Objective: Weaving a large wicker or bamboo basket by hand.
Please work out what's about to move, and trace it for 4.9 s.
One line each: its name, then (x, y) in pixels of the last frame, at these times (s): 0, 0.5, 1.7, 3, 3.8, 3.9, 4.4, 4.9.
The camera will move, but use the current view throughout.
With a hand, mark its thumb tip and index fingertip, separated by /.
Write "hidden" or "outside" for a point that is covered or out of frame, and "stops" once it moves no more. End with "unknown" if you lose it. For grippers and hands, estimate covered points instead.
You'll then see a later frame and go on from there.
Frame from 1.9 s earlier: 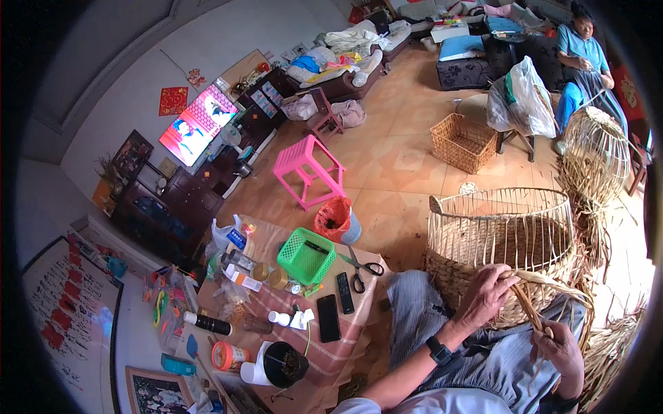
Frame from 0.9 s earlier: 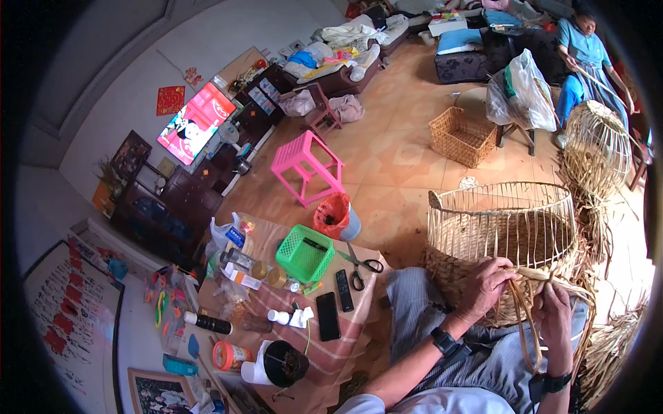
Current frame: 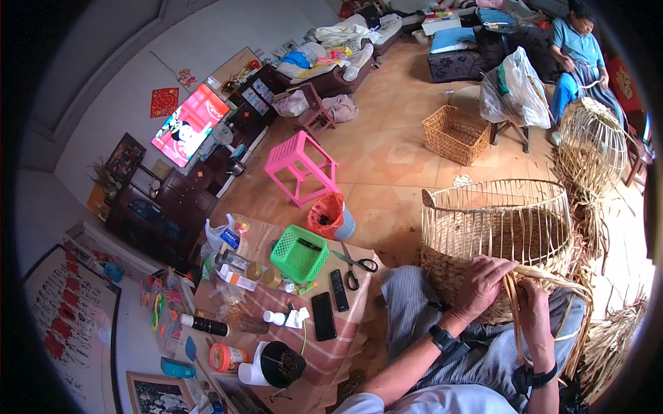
bunch of straw weaving strands: (530, 282) (527, 279) (513, 288) (520, 270) (550, 256) (550, 254) (544, 240) (546, 229)
right hand: (520, 288)/(520, 286) (519, 291)/(518, 286) (515, 280)/(523, 275) (525, 267)/(525, 258) (513, 288)/(516, 277) (509, 278)/(511, 271) (507, 263)/(514, 261) (522, 244)/(525, 247)

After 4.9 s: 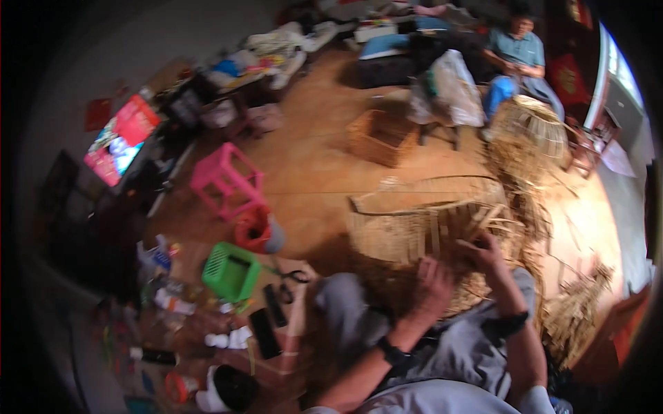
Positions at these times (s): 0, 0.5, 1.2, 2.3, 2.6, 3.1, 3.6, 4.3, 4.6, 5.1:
large unfinished wicker basket: (430, 238) (428, 244) (426, 245) (430, 243) (427, 245) (430, 245) (427, 246) (430, 245) (424, 239) (444, 236)
bunch of straw weaving strands: (482, 223) (466, 219) (464, 229) (465, 246) (455, 242) (466, 245) (460, 250) (476, 272) (482, 268) (485, 268)
left hand: (447, 280)/(450, 264) (449, 273)/(446, 257) (446, 262)/(447, 255) (461, 261)/(456, 258) (454, 262)/(452, 257) (460, 260)/(453, 259) (457, 258)/(453, 258) (460, 257)/(453, 257) (444, 258)/(440, 258) (414, 260)/(421, 254)
right hand: (458, 240)/(461, 242) (454, 238)/(456, 233) (463, 249)/(460, 232) (479, 259)/(477, 260) (455, 266)/(469, 266) (488, 248)/(482, 257) (465, 267)/(467, 275) (499, 283)/(495, 288) (548, 269)/(544, 264) (518, 293)/(515, 300)

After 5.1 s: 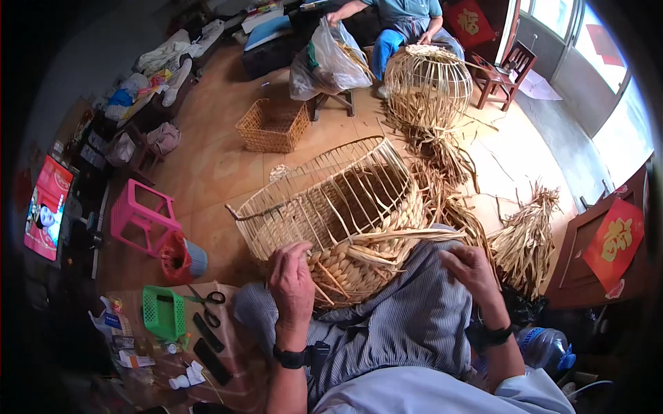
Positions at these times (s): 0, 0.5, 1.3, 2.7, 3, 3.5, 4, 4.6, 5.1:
large unfinished wicker basket: (329, 219) (323, 219) (329, 219) (320, 227) (321, 231) (322, 228) (317, 229) (317, 221) (325, 217)
bunch of straw weaving strands: (388, 241) (357, 243) (375, 243) (400, 233) (386, 203) (361, 192) (354, 190) (362, 229) (380, 204)
left hand: (303, 254)/(308, 246) (331, 258)/(324, 250) (338, 245)/(345, 236) (354, 247)/(355, 240) (360, 247)/(356, 225) (374, 237)/(363, 225) (366, 241)/(361, 236) (358, 243)/(354, 240) (355, 241)/(352, 236)
right hand: (441, 254)/(442, 262) (359, 252)/(361, 236) (376, 269)/(381, 247) (367, 249)/(365, 240) (385, 191)/(386, 192) (362, 203)/(365, 203) (374, 217)/(367, 197) (409, 253)/(407, 245) (417, 194)/(410, 202)

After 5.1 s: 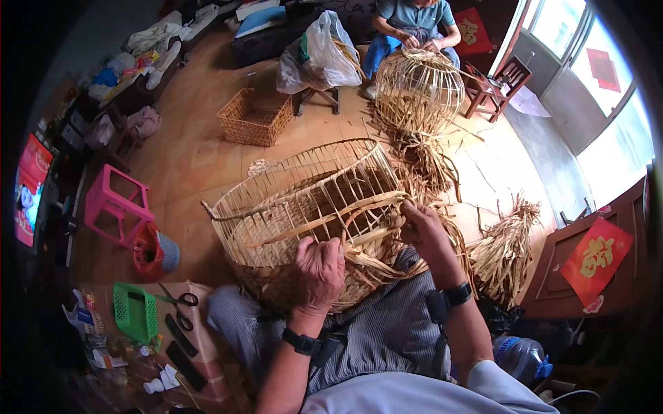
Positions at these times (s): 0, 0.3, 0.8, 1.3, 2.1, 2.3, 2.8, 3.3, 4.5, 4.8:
bunch of straw weaving strands: (368, 209) (348, 208) (331, 230) (343, 272) (360, 289) (358, 280) (358, 278) (394, 278) (396, 296) (393, 288)
left hand: (340, 247)/(337, 242) (345, 242)/(337, 246) (304, 260)/(300, 270) (297, 275)/(290, 280) (288, 282)/(294, 268) (295, 274)/(296, 267) (309, 270)/(307, 264) (309, 269)/(309, 261) (309, 273)/(308, 264) (305, 270)/(307, 267)
right hand: (407, 202)/(399, 209) (368, 217)/(375, 212) (342, 244)/(351, 242) (374, 275)/(364, 278) (387, 330)/(391, 322) (336, 308)/(340, 295) (316, 304)/(321, 296) (321, 281)/(319, 271) (331, 288)/(337, 285) (324, 289)/(324, 281)

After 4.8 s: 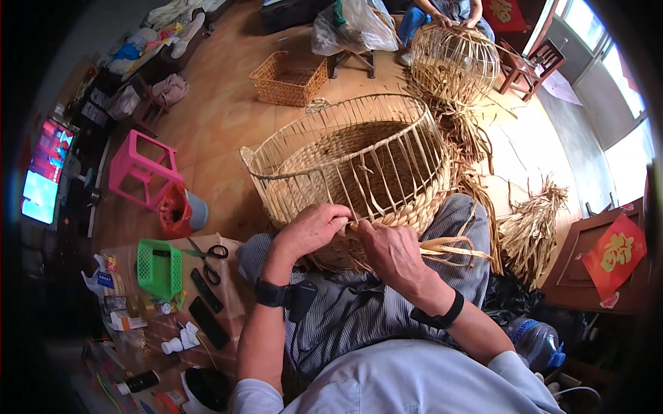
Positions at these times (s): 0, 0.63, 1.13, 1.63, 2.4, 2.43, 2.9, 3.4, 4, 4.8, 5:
bunch of straw weaving strands: (435, 246) (444, 258) (442, 257) (380, 226) (373, 222) (372, 223) (368, 216) (380, 195) (370, 195) (388, 174) (381, 176)
left hand: (348, 222)/(350, 219) (353, 214)/(354, 214) (352, 205)/(347, 203) (355, 206)/(358, 184) (358, 208)/(360, 198) (360, 208)/(361, 199) (358, 207)/(358, 197) (364, 207)/(361, 195) (350, 207)/(349, 202) (340, 220)/(338, 195) (346, 227)/(339, 206)
right hand: (367, 242)/(367, 233) (377, 241)/(379, 240) (379, 237)/(385, 236) (382, 205)/(371, 189) (379, 214)/(382, 208) (379, 211)/(381, 206) (369, 223)/(374, 212) (396, 173)/(393, 163) (381, 180)/(377, 174) (369, 224)/(363, 196) (369, 231)/(361, 211)

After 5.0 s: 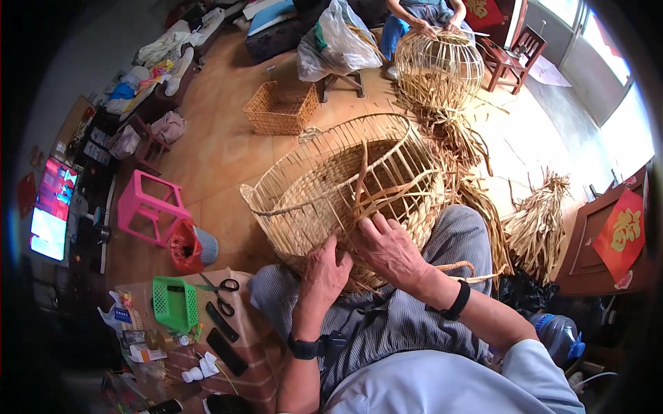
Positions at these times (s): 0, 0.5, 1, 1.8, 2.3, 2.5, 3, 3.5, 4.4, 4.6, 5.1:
bunch of straw weaving strands: (371, 199) (355, 217) (357, 223) (354, 222) (358, 224) (355, 227) (366, 226) (376, 271) (374, 239) (366, 222) (375, 232)
left hand: (343, 252)/(335, 233) (351, 257)/(347, 243) (351, 259)/(351, 244) (352, 262)/(353, 248) (336, 257)/(337, 243) (346, 259)/(343, 245) (351, 259)/(345, 246) (352, 254)/(349, 246) (349, 247)/(356, 236) (357, 253)/(366, 235) (362, 247)/(361, 231)
right hand: (366, 253)/(356, 235) (376, 266)/(367, 249) (377, 278)/(367, 258) (375, 263)/(366, 243) (371, 267)/(369, 251) (370, 268)/(368, 252) (359, 266)/(354, 249) (360, 296)/(355, 299) (381, 267)/(385, 240) (381, 264)/(376, 251) (379, 253)/(375, 245)

